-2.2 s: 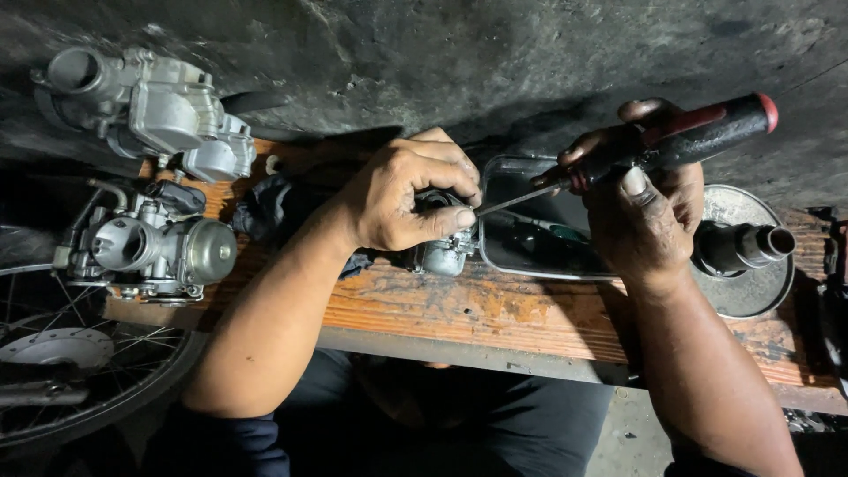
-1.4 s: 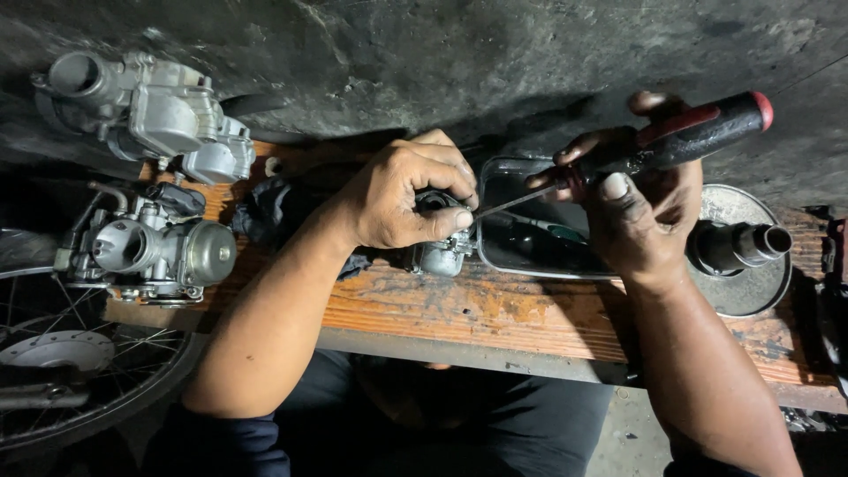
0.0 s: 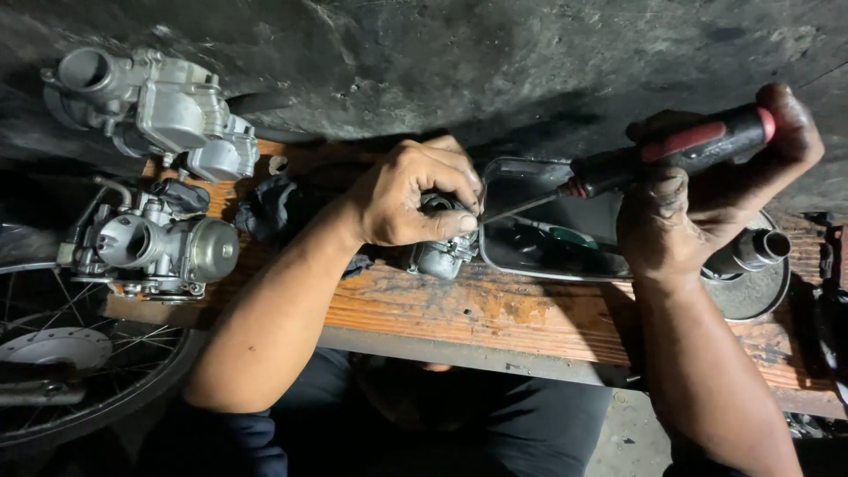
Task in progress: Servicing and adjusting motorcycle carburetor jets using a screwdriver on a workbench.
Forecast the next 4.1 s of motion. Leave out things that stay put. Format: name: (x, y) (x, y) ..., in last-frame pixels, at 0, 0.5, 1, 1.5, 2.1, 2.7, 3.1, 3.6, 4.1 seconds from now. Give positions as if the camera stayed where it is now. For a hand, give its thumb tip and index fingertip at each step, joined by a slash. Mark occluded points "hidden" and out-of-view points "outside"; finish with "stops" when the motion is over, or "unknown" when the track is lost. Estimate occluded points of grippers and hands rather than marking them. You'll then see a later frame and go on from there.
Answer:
left hand: (471, 226)/(474, 216) (472, 225)/(473, 218) (476, 226)/(473, 223) (473, 217)/(463, 226) (469, 217)/(458, 220) (469, 219)/(462, 224) (466, 217)/(460, 220) (467, 218)/(456, 218) (466, 218)/(454, 215)
right hand: (660, 169)/(763, 102) (667, 174)/(790, 112) (662, 176)/(783, 100) (658, 172)/(785, 98) (653, 180)/(791, 107) (720, 182)/(791, 109) (703, 180)/(782, 104) (709, 177)/(778, 106) (712, 161)/(771, 95)

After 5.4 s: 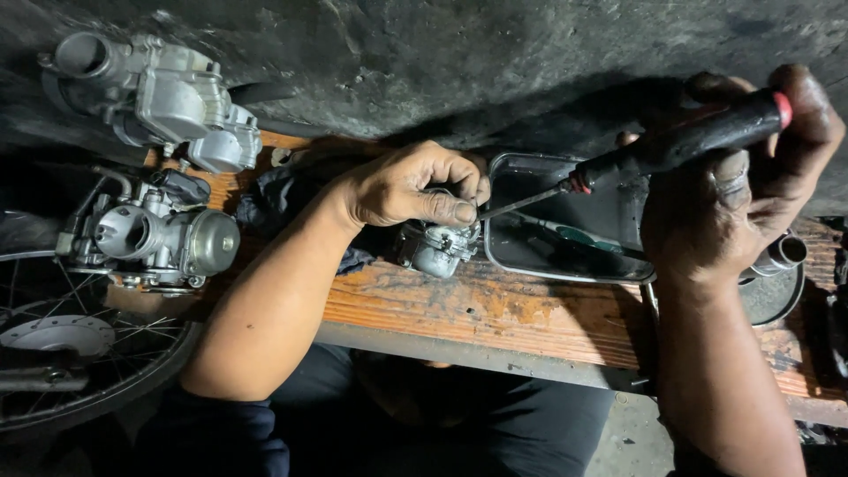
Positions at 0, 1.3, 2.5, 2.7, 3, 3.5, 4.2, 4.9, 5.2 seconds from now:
left hand: (470, 219)/(450, 212) (471, 220)/(452, 213) (471, 222)/(456, 215) (472, 223)/(455, 211) (477, 222)/(469, 225) (477, 223)/(472, 230) (478, 225)/(471, 224) (479, 224)/(469, 222) (477, 224)/(464, 222)
right hand: (730, 164)/(794, 89) (726, 168)/(792, 76) (720, 168)/(799, 95) (716, 167)/(798, 88) (717, 166)/(790, 77) (721, 169)/(796, 79) (716, 171)/(784, 87) (752, 157)/(796, 93) (744, 158)/(796, 80)

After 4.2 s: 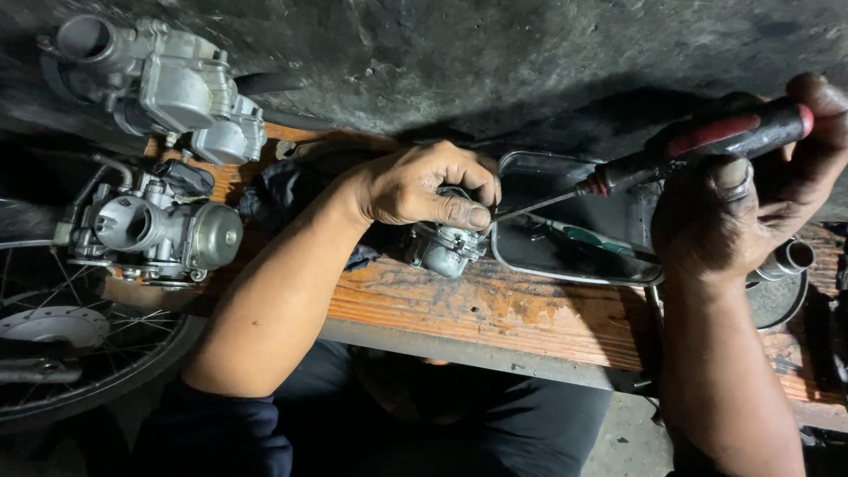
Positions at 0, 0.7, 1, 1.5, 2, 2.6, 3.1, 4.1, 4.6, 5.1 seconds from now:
right hand: (732, 173)/(803, 90) (768, 160)/(815, 96) (760, 161)/(816, 83) (760, 169)/(822, 81) (753, 168)/(818, 73) (763, 163)/(813, 78) (769, 177)/(826, 72) (775, 159)/(817, 77) (768, 169)/(826, 88) (767, 169)/(809, 92)

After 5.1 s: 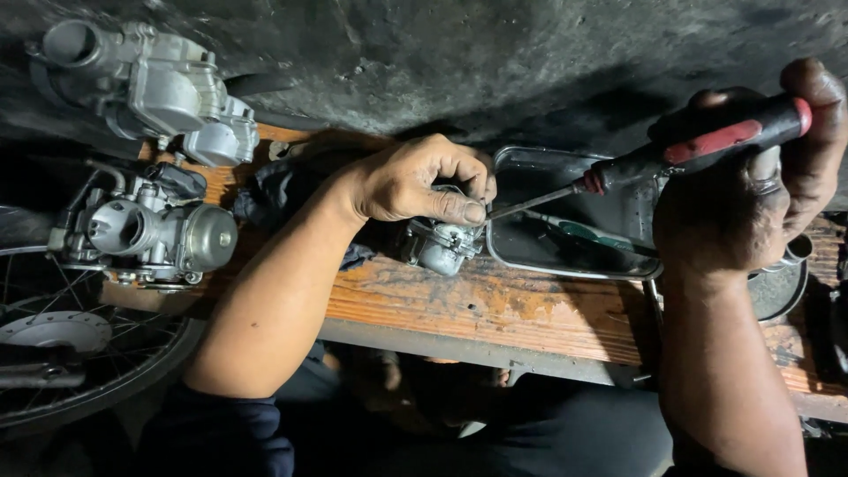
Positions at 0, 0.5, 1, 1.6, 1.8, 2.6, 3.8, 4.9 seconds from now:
right hand: (760, 159)/(802, 80) (755, 159)/(800, 91) (754, 160)/(798, 84) (748, 168)/(804, 92) (751, 162)/(794, 88) (772, 161)/(783, 74) (737, 153)/(777, 73) (731, 154)/(790, 73)

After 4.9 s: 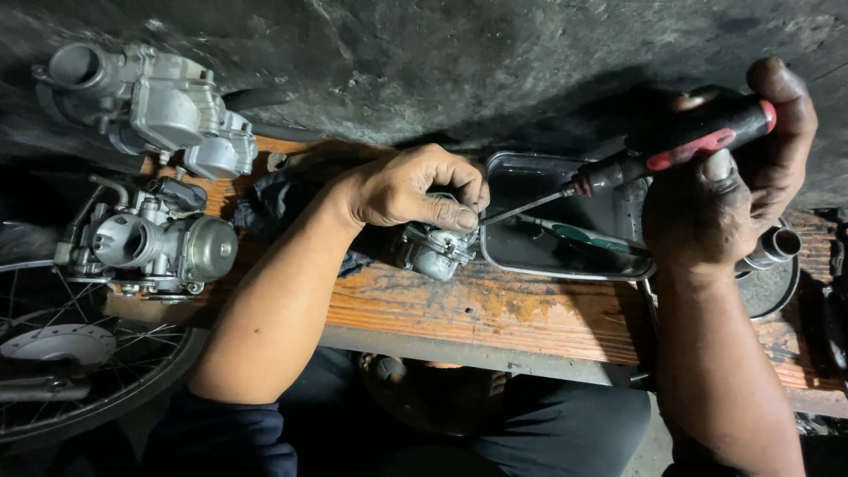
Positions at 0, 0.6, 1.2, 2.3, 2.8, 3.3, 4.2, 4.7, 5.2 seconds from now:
right hand: (714, 156)/(767, 76) (712, 155)/(771, 66) (700, 187)/(793, 94) (723, 181)/(796, 90) (716, 172)/(782, 82) (712, 161)/(789, 75) (693, 165)/(793, 89) (695, 187)/(796, 83) (695, 173)/(786, 74)

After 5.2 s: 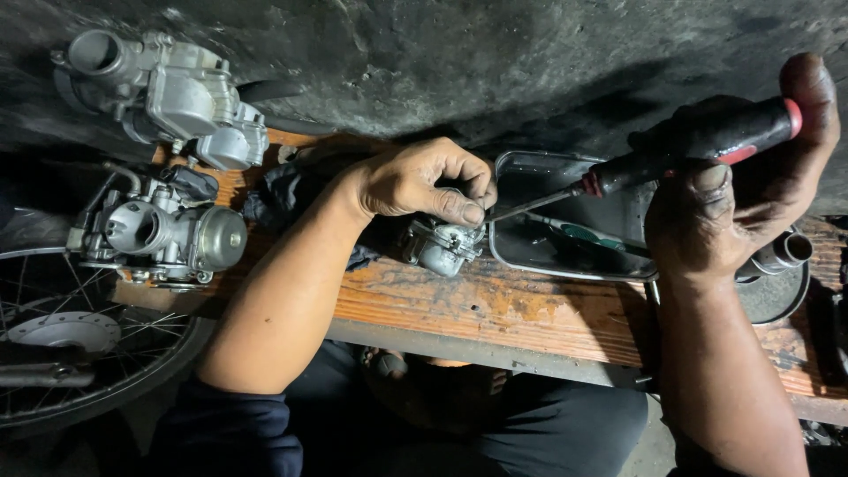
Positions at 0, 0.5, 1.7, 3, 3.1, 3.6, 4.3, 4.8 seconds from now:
right hand: (711, 173)/(807, 75) (710, 154)/(807, 69) (733, 164)/(806, 76) (745, 161)/(809, 76) (746, 164)/(808, 76) (728, 179)/(816, 83) (735, 163)/(796, 72) (720, 146)/(777, 55)

